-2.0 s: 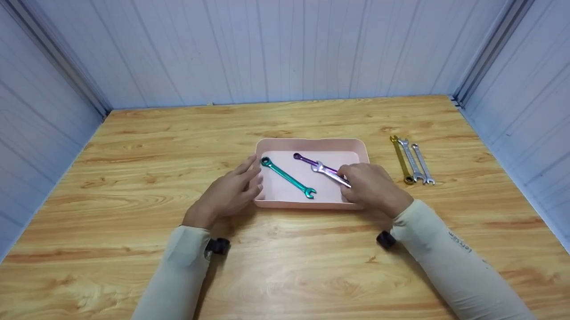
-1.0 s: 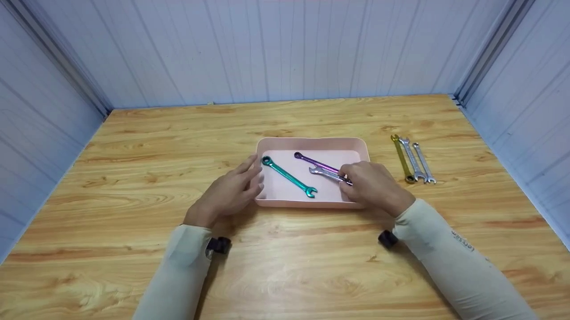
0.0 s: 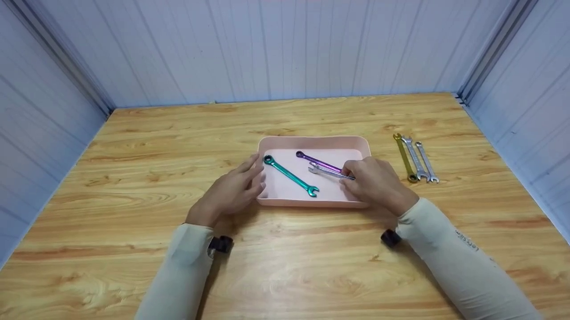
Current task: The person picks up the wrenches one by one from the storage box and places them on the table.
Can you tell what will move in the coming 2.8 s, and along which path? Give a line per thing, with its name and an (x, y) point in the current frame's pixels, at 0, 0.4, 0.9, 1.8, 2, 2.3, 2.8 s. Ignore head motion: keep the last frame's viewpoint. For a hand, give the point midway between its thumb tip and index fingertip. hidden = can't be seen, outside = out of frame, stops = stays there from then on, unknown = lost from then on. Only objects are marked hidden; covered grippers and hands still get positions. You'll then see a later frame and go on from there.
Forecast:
silver open-end wrench: (333, 174) (334, 173) (335, 170) (340, 159) (341, 157) (343, 154) (347, 148)
right hand: (338, 177) (338, 174) (340, 171) (347, 161) (349, 159) (351, 154) (357, 149)

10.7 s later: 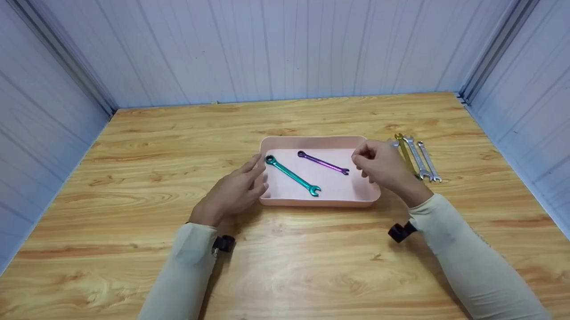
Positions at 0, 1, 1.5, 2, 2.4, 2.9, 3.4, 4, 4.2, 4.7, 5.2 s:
right hand: (351, 156) (334, 165) (314, 177) (308, 185) (311, 189) (316, 192) (315, 192) (316, 190) (317, 188) stops

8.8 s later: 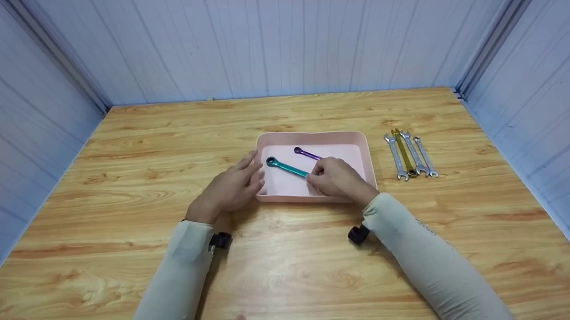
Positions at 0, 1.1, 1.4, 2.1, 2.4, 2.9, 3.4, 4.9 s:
teal combination wrench: (297, 172) (301, 175) (301, 174) (302, 173) (303, 170) (306, 163) (308, 157) (323, 156)
right hand: (308, 178) (307, 181) (307, 180) (308, 177) (308, 174) (312, 165) (313, 160) (325, 162)

